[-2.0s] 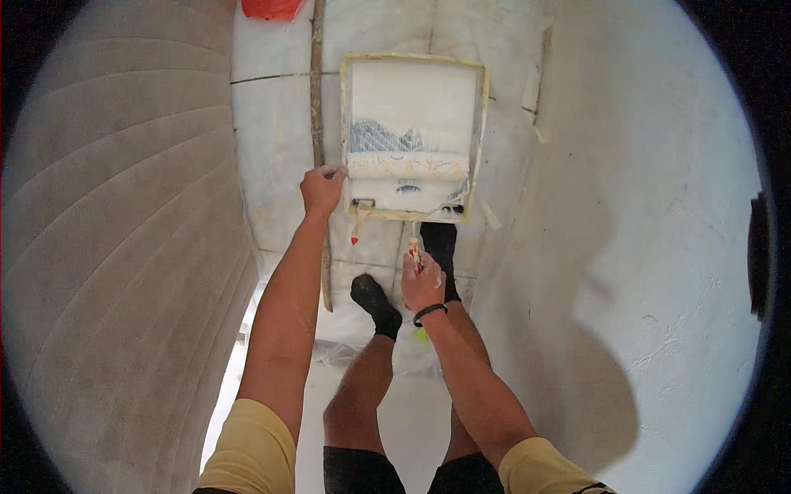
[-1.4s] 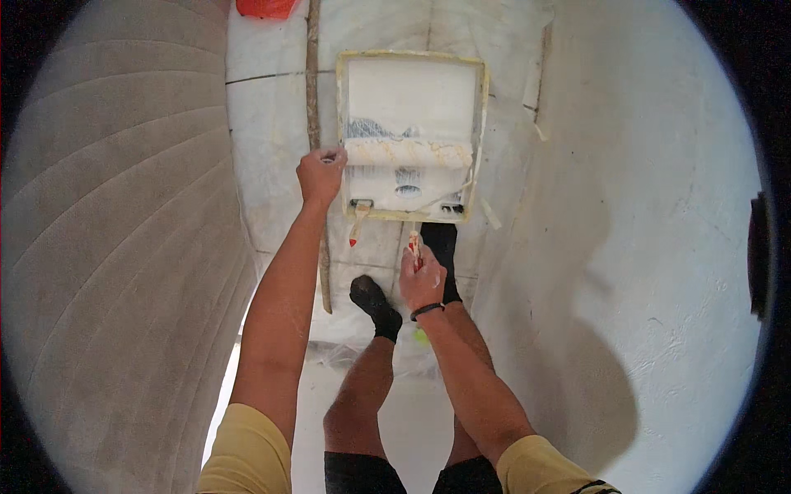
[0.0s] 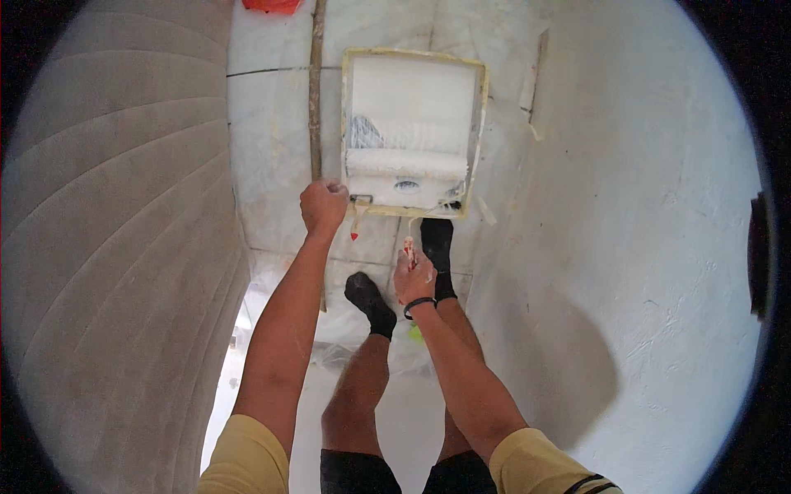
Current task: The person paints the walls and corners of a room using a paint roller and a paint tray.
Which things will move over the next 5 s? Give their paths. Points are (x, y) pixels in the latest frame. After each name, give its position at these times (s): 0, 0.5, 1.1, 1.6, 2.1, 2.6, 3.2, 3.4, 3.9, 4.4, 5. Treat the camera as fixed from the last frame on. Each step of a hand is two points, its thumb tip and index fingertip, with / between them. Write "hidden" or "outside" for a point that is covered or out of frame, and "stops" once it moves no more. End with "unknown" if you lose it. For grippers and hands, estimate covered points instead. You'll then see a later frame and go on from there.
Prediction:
paint roller with red handle: (405, 163) (402, 179) (403, 196) (404, 178) (411, 168) (409, 152) (404, 188) (404, 190) (409, 198) (403, 179) (419, 128)
left hand: (341, 186)/(336, 183) (320, 270)/(314, 265) (329, 326)/(321, 317) (334, 336)/(325, 324) (334, 337)/(325, 324) (332, 339)/(322, 325) (337, 342)/(328, 328) (338, 342)/(329, 328) (344, 259)/(348, 261) (349, 223)/(348, 229) (353, 235)/(348, 235)
right hand: (402, 251)/(407, 258) (397, 265)/(403, 269) (404, 275)/(409, 282) (406, 259)/(411, 268) (414, 255)/(418, 264) (407, 237)/(412, 244) (402, 273)/(409, 277) (404, 276)/(409, 282) (407, 280)/(410, 290) (411, 275)/(415, 283) (408, 216)/(411, 222)

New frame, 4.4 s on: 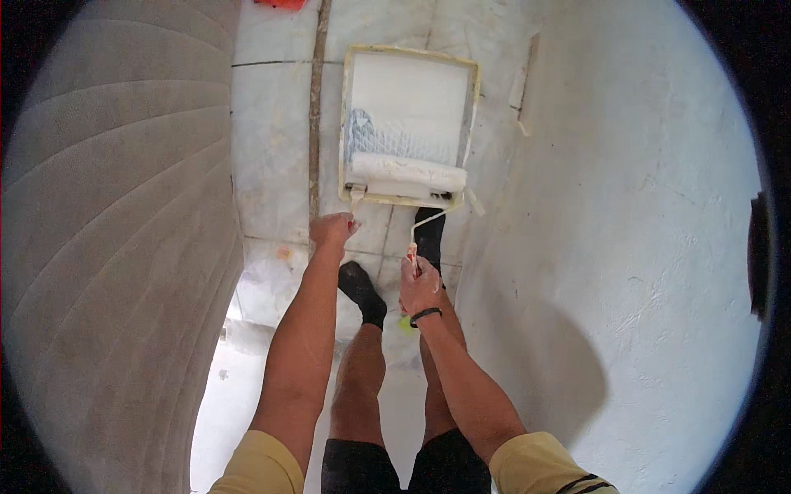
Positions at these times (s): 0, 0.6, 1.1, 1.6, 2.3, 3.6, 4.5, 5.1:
paint roller with red handle: (408, 170) (424, 124) (414, 170) (420, 155) (418, 159) (424, 133) (429, 126) (403, 128)
small paintbrush with red tip: (355, 201) (374, 203) (370, 202) (375, 203) (374, 203) (365, 207) stops
left hand: (354, 213)/(352, 219) (356, 225)/(352, 224) (364, 226)/(360, 227) (371, 214)/(371, 221) (373, 222)/(367, 223) (367, 257)/(353, 239) (362, 284)/(348, 264) (347, 302)/(332, 285)
right hand: (412, 260)/(415, 268) (411, 205)/(414, 212) (410, 250)/(415, 256) (411, 230)/(415, 241) (412, 234)/(417, 245) (415, 199)/(420, 211) (434, 193)/(433, 213) (425, 218)/(429, 242)

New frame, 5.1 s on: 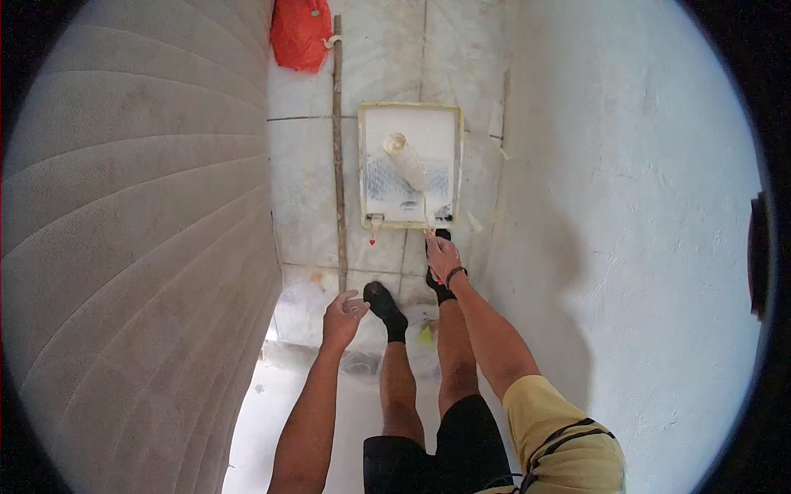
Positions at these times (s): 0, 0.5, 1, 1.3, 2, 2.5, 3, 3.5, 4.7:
paint roller with red handle: (407, 163) (417, 162) (428, 158) (438, 166) (413, 195) (415, 194) (410, 178) (421, 155) (448, 164)
left hand: (371, 304)/(358, 293) (373, 304)/(363, 293) (373, 307)/(363, 295) (373, 310)/(363, 298) (378, 317)/(367, 305) (372, 321)/(361, 310) (368, 321)/(358, 310) (380, 308)/(370, 294) (371, 375)/(360, 357)
right hand: (431, 234)/(436, 254) (442, 230)/(447, 254) (449, 222)/(452, 248) (460, 232)/(463, 258) (423, 236)/(417, 252) (414, 225)/(409, 238) (421, 218)/(414, 235) (424, 192)/(416, 210) (465, 241)/(470, 247)

